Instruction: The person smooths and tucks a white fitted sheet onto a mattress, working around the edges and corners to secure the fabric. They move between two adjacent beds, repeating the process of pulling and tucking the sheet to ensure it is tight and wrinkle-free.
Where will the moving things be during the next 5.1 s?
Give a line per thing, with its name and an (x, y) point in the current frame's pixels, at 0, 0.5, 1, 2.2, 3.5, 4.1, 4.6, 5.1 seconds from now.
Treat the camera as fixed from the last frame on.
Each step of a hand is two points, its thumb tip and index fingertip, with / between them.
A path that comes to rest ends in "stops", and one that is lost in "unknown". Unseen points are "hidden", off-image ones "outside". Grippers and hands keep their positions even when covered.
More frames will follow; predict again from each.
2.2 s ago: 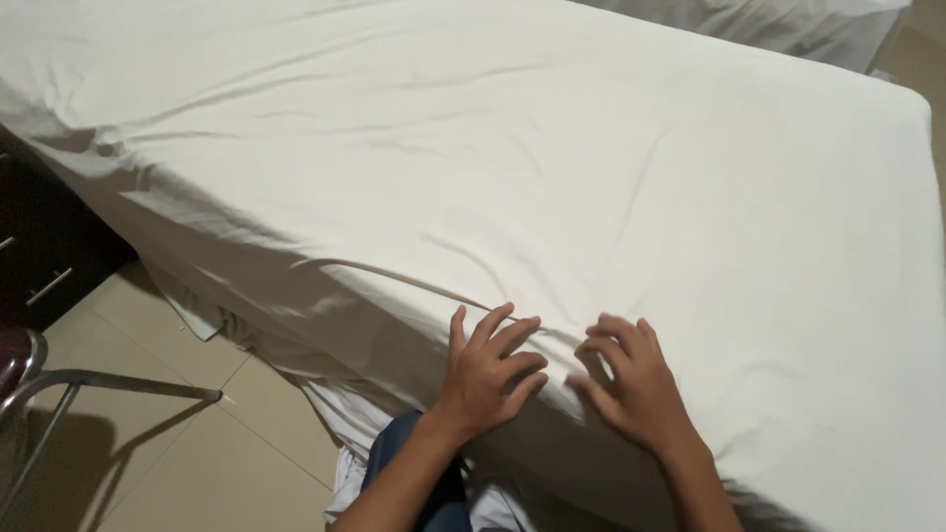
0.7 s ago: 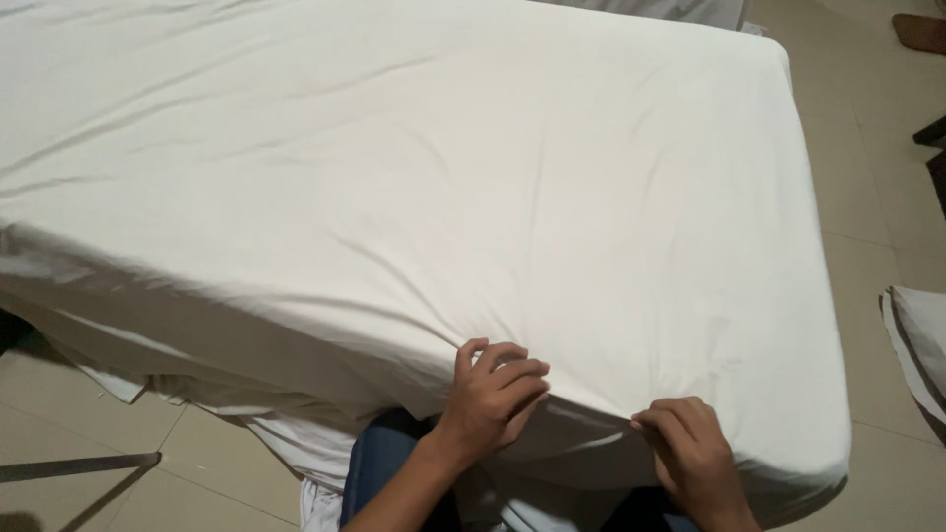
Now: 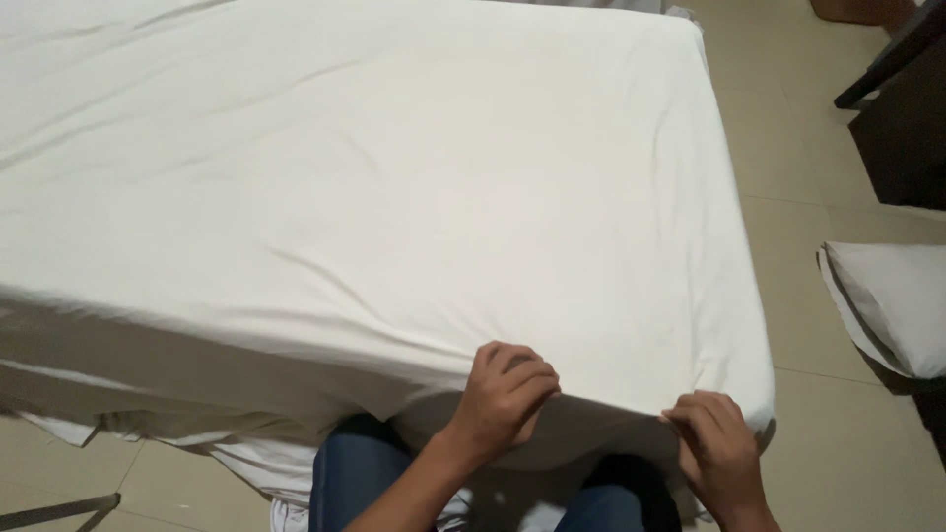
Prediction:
white bed sheet: (370, 207) (397, 199) (409, 201) (421, 212) (287, 209) stops
left hand: (552, 396)/(555, 389) (619, 413)/(623, 397) (628, 407)/(627, 399) (672, 425)/(680, 417) (509, 357)/(481, 293) (489, 308)/(466, 249) (381, 204)/(341, 108) unknown
right hand: (669, 426)/(671, 417) (696, 426)/(704, 409) (711, 430)/(718, 424) (759, 444)/(761, 447) (549, 359)/(561, 310) (558, 302)/(570, 244) (585, 246)/(591, 153) (929, 114)/outside

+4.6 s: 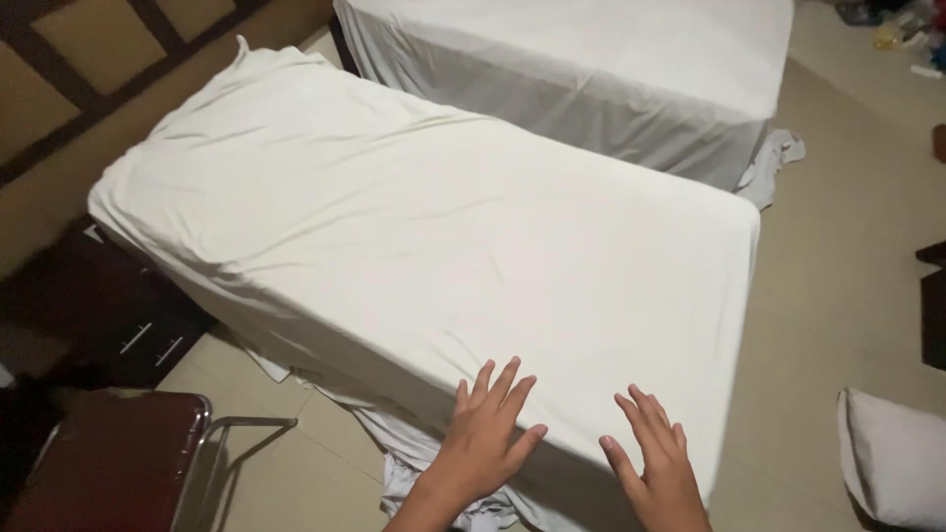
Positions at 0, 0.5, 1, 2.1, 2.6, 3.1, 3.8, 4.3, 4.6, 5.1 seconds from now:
left hand: (540, 428)/(530, 377) (555, 475)/(544, 404) outside/(784, 518) outside outside outside outside outside outside outside
right hand: (604, 440)/(619, 397) (645, 491)/(666, 437) outside outside outside outside outside outside outside outside

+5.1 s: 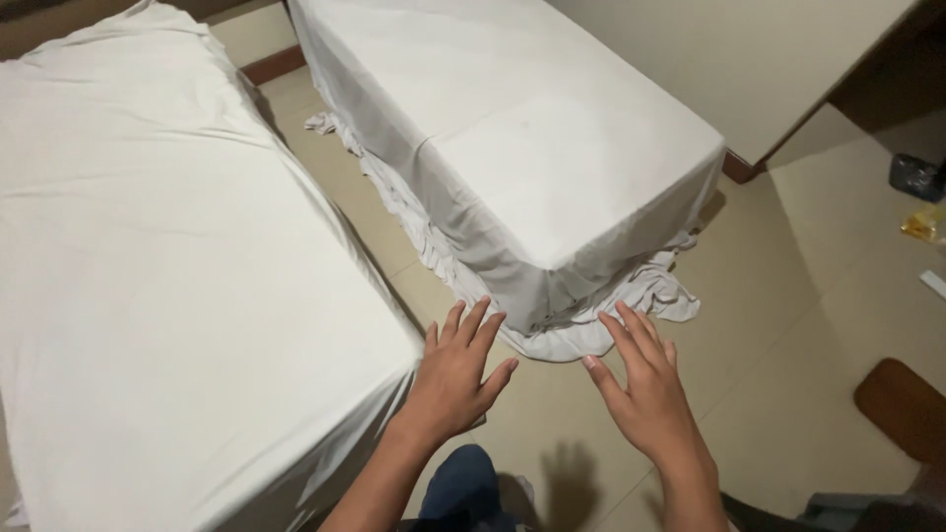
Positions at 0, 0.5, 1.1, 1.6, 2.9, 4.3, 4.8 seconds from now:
left hand: (510, 367)/(497, 317) (492, 307)/(472, 266) (444, 211)/(421, 179) (434, 177)/(407, 152) (376, 116)/(344, 102) (273, 51)/(241, 44) (274, 21)/(244, 16)
right hand: (588, 365)/(602, 321) (562, 294)/(568, 257) (499, 194)/(499, 161) (481, 149)/(476, 122) (411, 84)/(399, 66) (298, 19)/(284, 4) outside

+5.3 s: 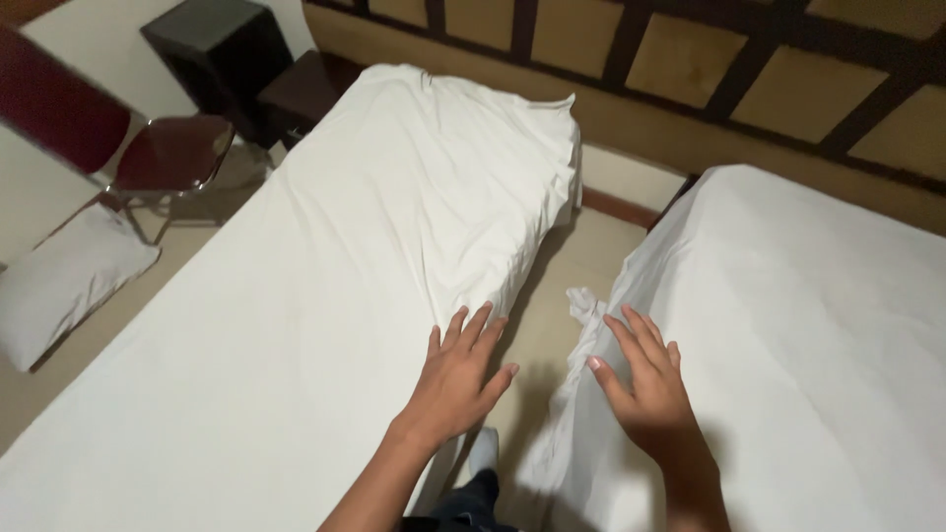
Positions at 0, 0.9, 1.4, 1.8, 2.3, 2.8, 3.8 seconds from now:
left hand: (511, 370)/(499, 319) (532, 229)/(522, 195) (587, 181)/(568, 150) (612, 162)/(593, 133) (601, 110)/(585, 84) (576, 72)/(562, 51) (569, 39)/(544, 23)
right hand: (595, 364)/(610, 322) (603, 221)/(617, 189) (649, 170)/(657, 140) (668, 148)/(676, 119) (657, 93)/(663, 67) (620, 62)/(625, 37) (601, 15)/outside

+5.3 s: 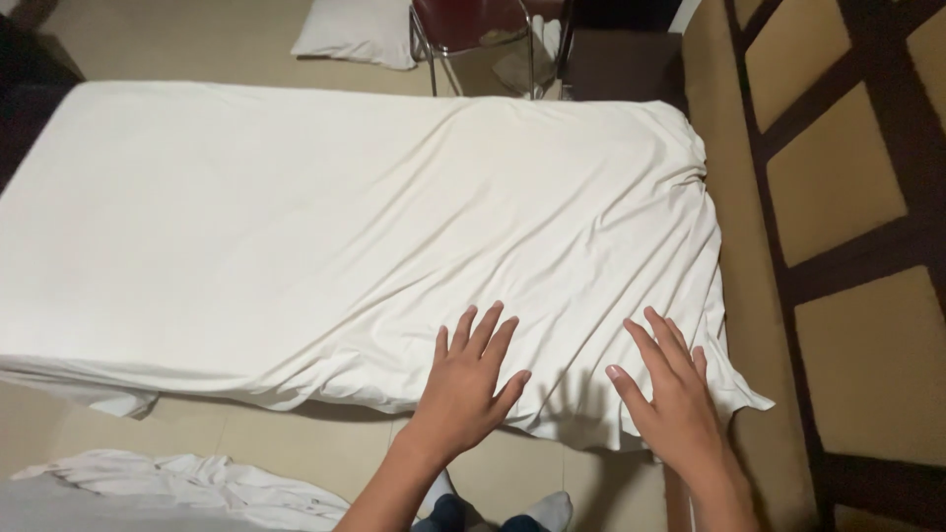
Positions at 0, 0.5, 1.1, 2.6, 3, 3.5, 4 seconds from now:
white bed sheet: (377, 244) (377, 244) (377, 244) (377, 244) (377, 244) (377, 244) (467, 272)
left hand: (523, 375)/(510, 321) (547, 422)/(539, 374) (533, 523)/(528, 469) (537, 456)/(539, 418) (549, 395)/(552, 367) (561, 385)/(560, 362) (559, 378)/(558, 372)
right hand: (613, 370)/(629, 326) (596, 413)/(612, 373) (593, 517)/(613, 472) (582, 459)/(601, 422) (586, 399)/(604, 369) (591, 386)/(604, 365) (642, 387)/(656, 379)

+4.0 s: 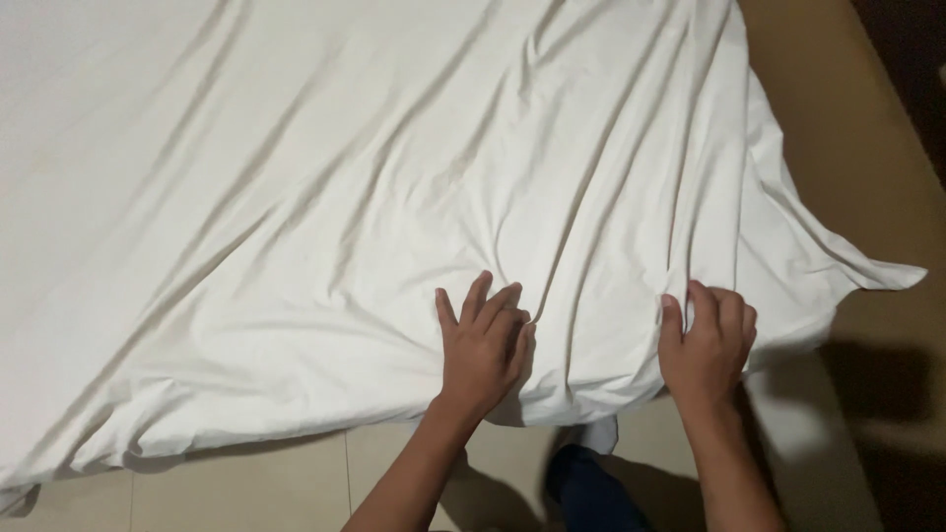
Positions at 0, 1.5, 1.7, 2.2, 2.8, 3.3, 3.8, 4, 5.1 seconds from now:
white bed sheet: (377, 207) (351, 227) (350, 231) (350, 223) (367, 221) (364, 216) (370, 210) (369, 209) (393, 203)
left hand: (527, 328)/(522, 320) (449, 372)/(441, 355) (450, 361)/(441, 361) (461, 379)/(451, 371) (513, 388)/(512, 382) (523, 398)/(521, 388) (605, 394)/(609, 372) (608, 381)/(613, 366) (704, 360)/(702, 338)
right hand: (668, 305)/(690, 284) (483, 363)/(488, 344) (497, 348)/(497, 345) (508, 353)/(509, 348) (596, 377)/(610, 355) (624, 377)/(626, 377) (701, 370)/(698, 358) (718, 356)/(721, 341) (775, 316)/(798, 303)

